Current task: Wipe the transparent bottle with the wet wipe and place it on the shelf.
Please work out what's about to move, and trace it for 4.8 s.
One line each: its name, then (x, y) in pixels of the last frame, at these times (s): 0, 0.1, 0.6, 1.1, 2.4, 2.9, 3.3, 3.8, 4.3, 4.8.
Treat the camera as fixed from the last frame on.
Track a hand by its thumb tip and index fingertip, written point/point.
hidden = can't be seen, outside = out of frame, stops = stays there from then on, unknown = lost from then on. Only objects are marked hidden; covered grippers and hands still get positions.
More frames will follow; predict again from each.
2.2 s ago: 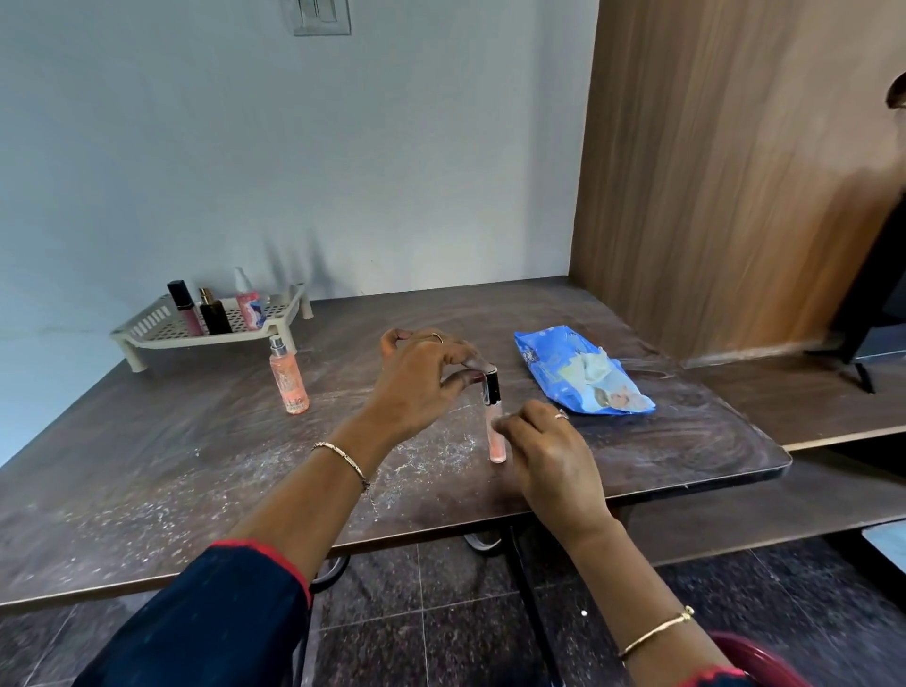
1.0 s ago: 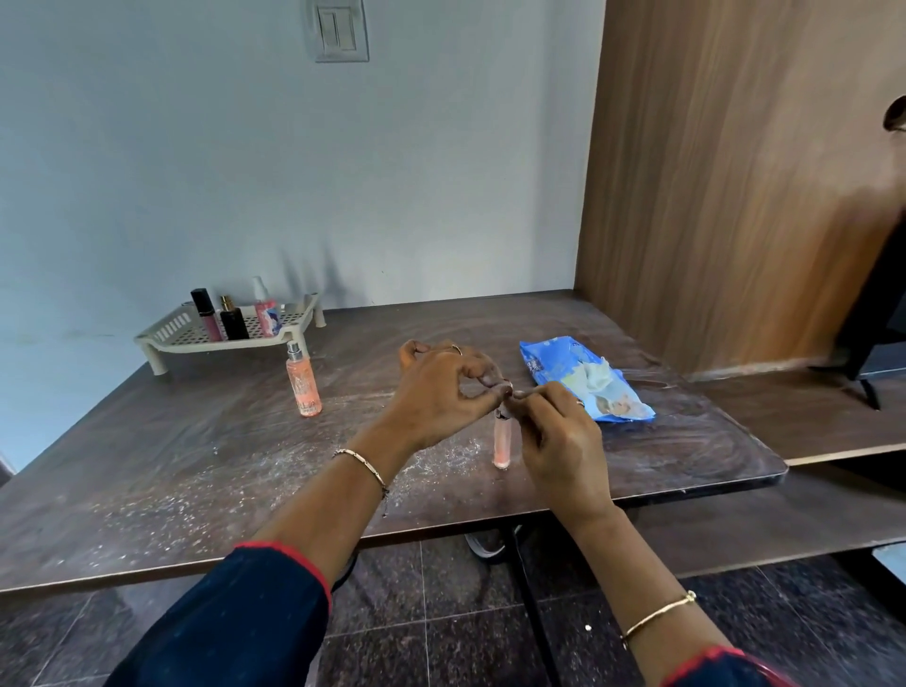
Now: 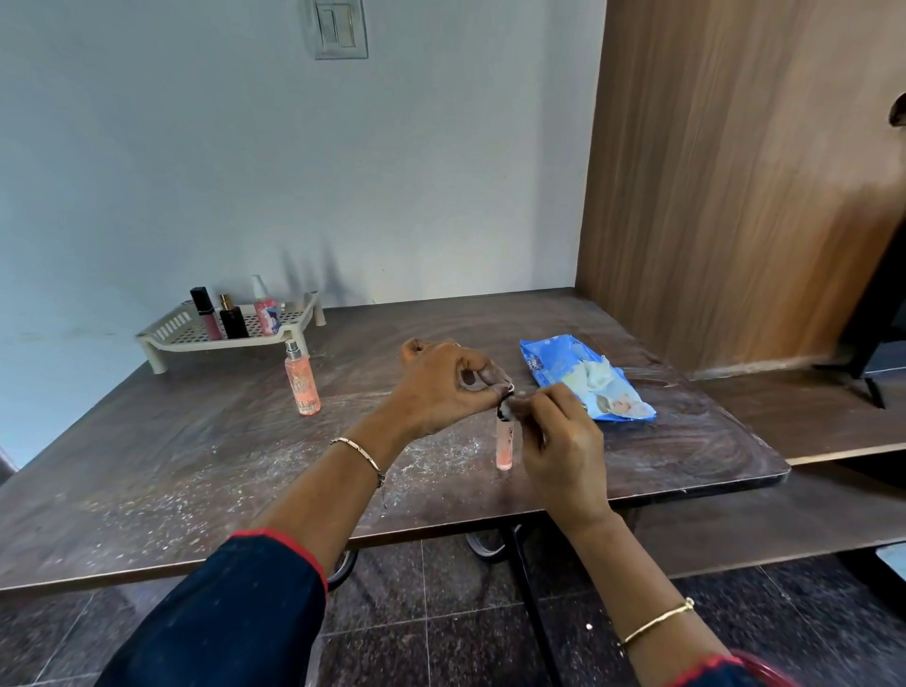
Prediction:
slim transparent bottle with black cap: (505, 428) (503, 427) (505, 430) (506, 420) (460, 455) (460, 455) (462, 454) (480, 460) stops
small white wet wipe: (510, 402) (512, 394) (512, 416) (505, 443) (500, 451) (500, 446) (501, 446) (481, 438) (476, 472) (472, 445)
left hand: (510, 381)/(506, 386) (508, 380)/(505, 388) (522, 378)/(498, 390) (524, 377)/(505, 384) (415, 497)/(472, 402) (450, 495)/(496, 390) (435, 481)/(513, 399) (485, 496)/(476, 409) (477, 498)/(474, 438) (475, 499)/(469, 432)
right hand: (519, 407)/(517, 408) (517, 393)/(518, 397) (522, 418)/(522, 419) (521, 452)/(512, 445) (514, 461)/(503, 454) (519, 455)/(509, 444) (521, 452)/(514, 444) (504, 447)/(477, 429) (491, 488)/(468, 485) (487, 450)/(469, 450)

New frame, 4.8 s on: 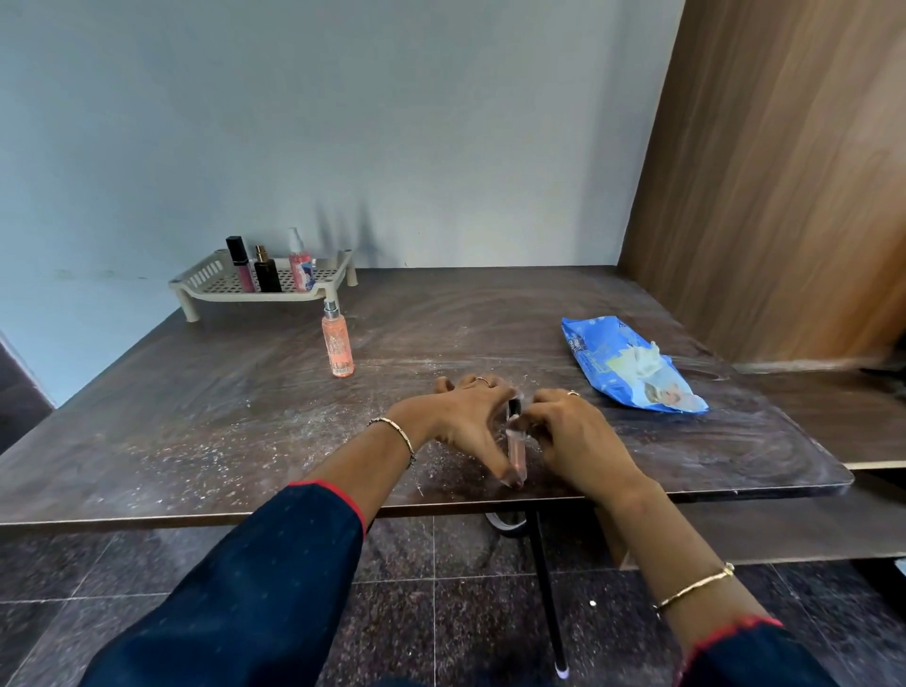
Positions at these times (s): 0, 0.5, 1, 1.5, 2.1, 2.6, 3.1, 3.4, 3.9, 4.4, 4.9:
slim transparent bottle with black cap: (517, 441) (511, 435) (505, 440) (509, 428) (491, 439) (453, 400) (429, 376) (433, 372) (405, 364) (396, 355) (415, 352)
small white wet wipe: (514, 424) (517, 457) (506, 417) (510, 402) (492, 378) (468, 397) (440, 393) (434, 384) (438, 348) (443, 348) (428, 368)
left hand: (514, 479)/(508, 409) (515, 479)/(511, 409) (508, 478)/(497, 380) (506, 478)/(511, 339) (501, 495)/(484, 340) (469, 457)/(422, 311) (450, 426)/(411, 325) (442, 409)/(420, 335) (411, 372)/(445, 353) (377, 356)/(451, 341) (422, 367)/(447, 334)
right hand: (529, 431)/(510, 429) (534, 463)/(506, 461) (527, 418)/(500, 408) (527, 408)/(505, 395) (507, 390)/(491, 380) (482, 396)/(460, 385) (452, 393)/(425, 381) (452, 384)/(417, 370) (437, 363)/(431, 323) (461, 364)/(448, 329) (431, 369)/(427, 349)

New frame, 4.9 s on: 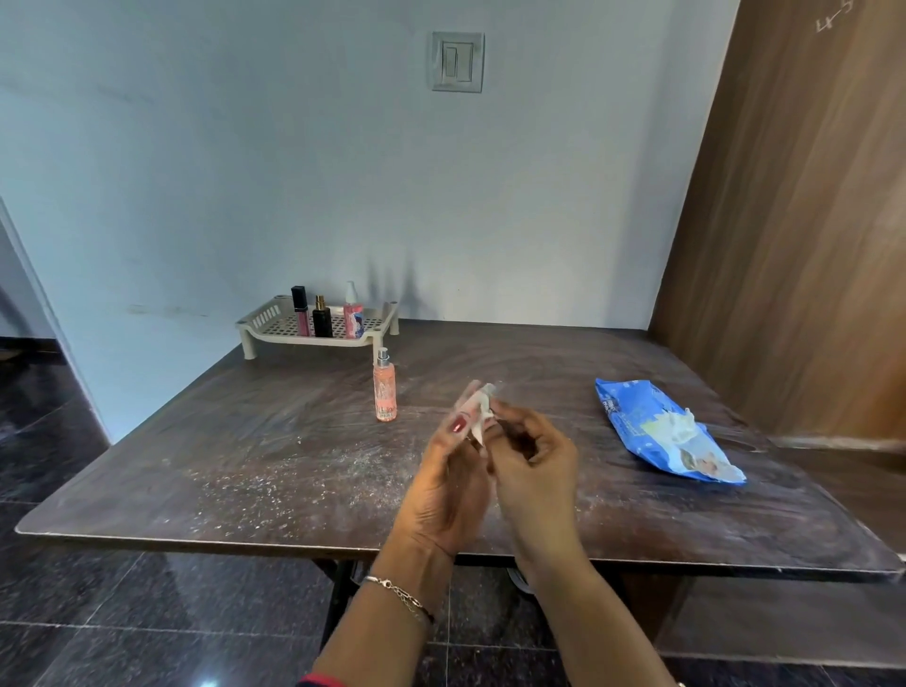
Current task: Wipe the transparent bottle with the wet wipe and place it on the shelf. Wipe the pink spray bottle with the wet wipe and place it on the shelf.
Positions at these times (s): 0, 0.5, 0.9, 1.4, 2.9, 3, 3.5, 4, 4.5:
slim transparent bottle with black cap: (473, 405) (430, 408) (343, 384) (263, 306) (278, 306) stops
pink spray bottle with silver top: (385, 387) (385, 387) (385, 387) (385, 387) (383, 385) (383, 386) (401, 394) stops
small white wet wipe: (481, 421) (459, 441) (392, 410) (405, 369) (435, 390) (438, 395) (430, 371) (403, 368) (397, 403)
left hand: (482, 420)/(496, 390) (445, 410)/(424, 359) (334, 367)/(329, 357) (278, 287)/(253, 278) (391, 355)/(390, 351) (392, 355)/(390, 353) (393, 362)/(398, 350) (408, 356)/(405, 350) (412, 359)/(407, 352)
right hand: (483, 421)/(482, 403) (459, 459)/(456, 439) (374, 405)/(388, 412) (400, 376)/(401, 373) (429, 396)/(431, 390) (434, 403)/(436, 397) (432, 378)/(435, 366) (414, 384)/(402, 373) (421, 412)/(412, 410)

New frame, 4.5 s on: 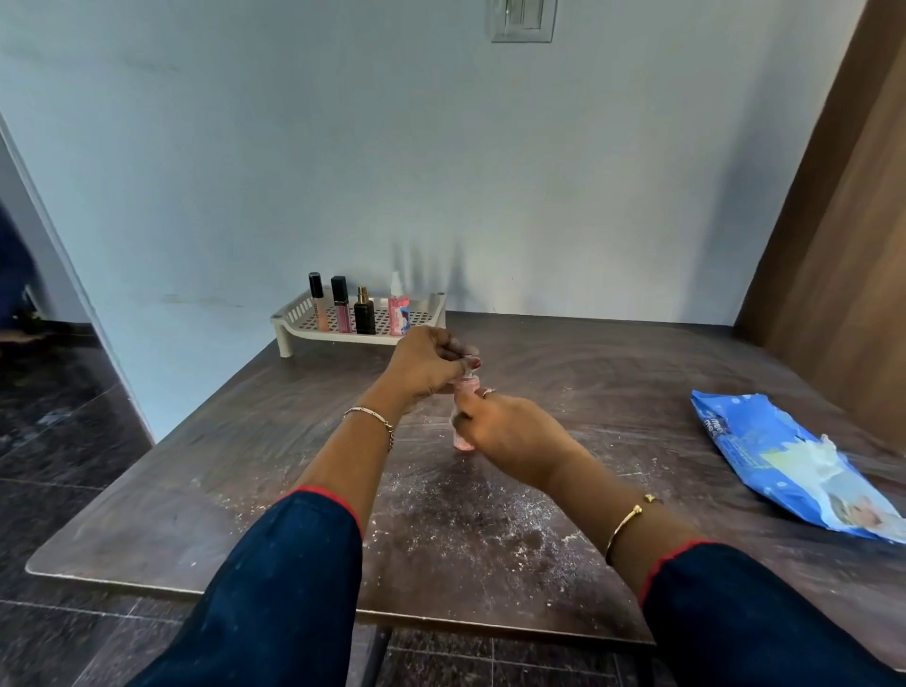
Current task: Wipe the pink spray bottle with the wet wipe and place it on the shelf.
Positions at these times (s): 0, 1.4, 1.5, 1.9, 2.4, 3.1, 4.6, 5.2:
pink spray bottle with silver top: (466, 405) (450, 413) (448, 409) (442, 410) (427, 408) (434, 408) (421, 399) (414, 400)
small white wet wipe: (459, 421) (448, 395) (449, 439) (444, 385) (429, 407) (430, 395) (432, 418) (431, 439)
left hand: (477, 368)/(469, 359) (460, 366)/(466, 359) (461, 369)/(468, 358) (453, 368)/(450, 358) (432, 364)/(440, 353) (439, 367)/(444, 353) (422, 361)/(428, 349) (418, 365)/(423, 353)
right hand: (488, 433)/(477, 430) (479, 412)/(452, 401) (481, 451)/(455, 437) (468, 398)/(451, 389) (458, 407)/(435, 407) (462, 407)/(434, 402) (440, 404)/(424, 410) (435, 429)/(418, 427)

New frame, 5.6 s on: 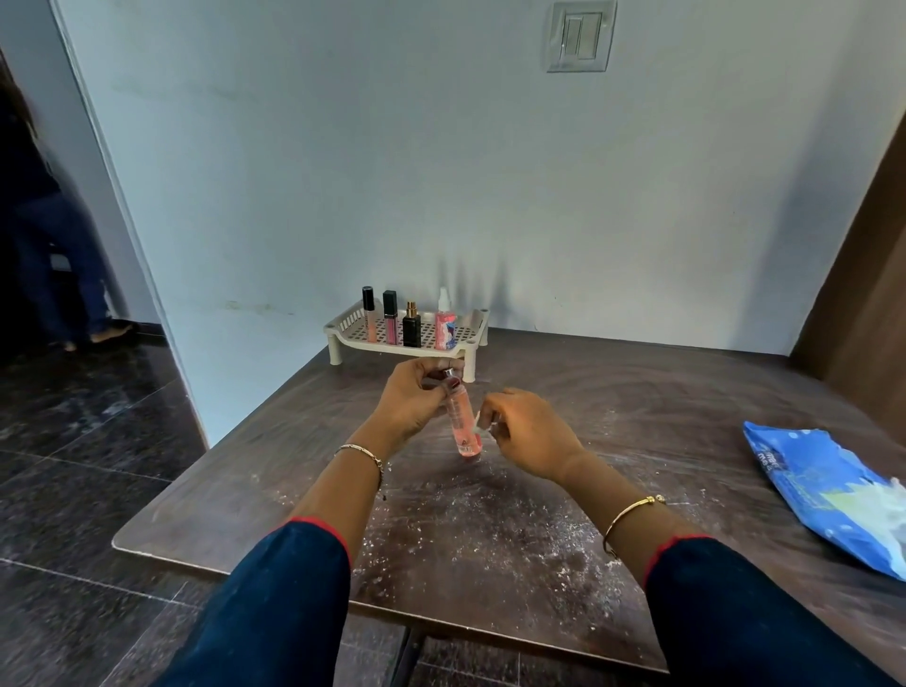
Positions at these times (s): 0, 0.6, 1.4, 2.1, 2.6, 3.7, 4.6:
pink spray bottle with silver top: (463, 416) (363, 336) (353, 313) (352, 316) (352, 316) (352, 316) hidden
small white wet wipe: (484, 424) (479, 431) (479, 431) (479, 431) (479, 431) (682, 498) outside
left hand: (458, 383)/(463, 370) (362, 302)/(351, 291) (355, 291)/(349, 284) (368, 272)/(362, 263) (466, 418)/(459, 405) (673, 493)/(656, 488) outside
right hand: (497, 428)/(482, 423) (431, 345)/(415, 325) (453, 325)/(451, 329) (474, 347)/(469, 329) (491, 414)/(492, 411) (687, 513)/(693, 502) outside

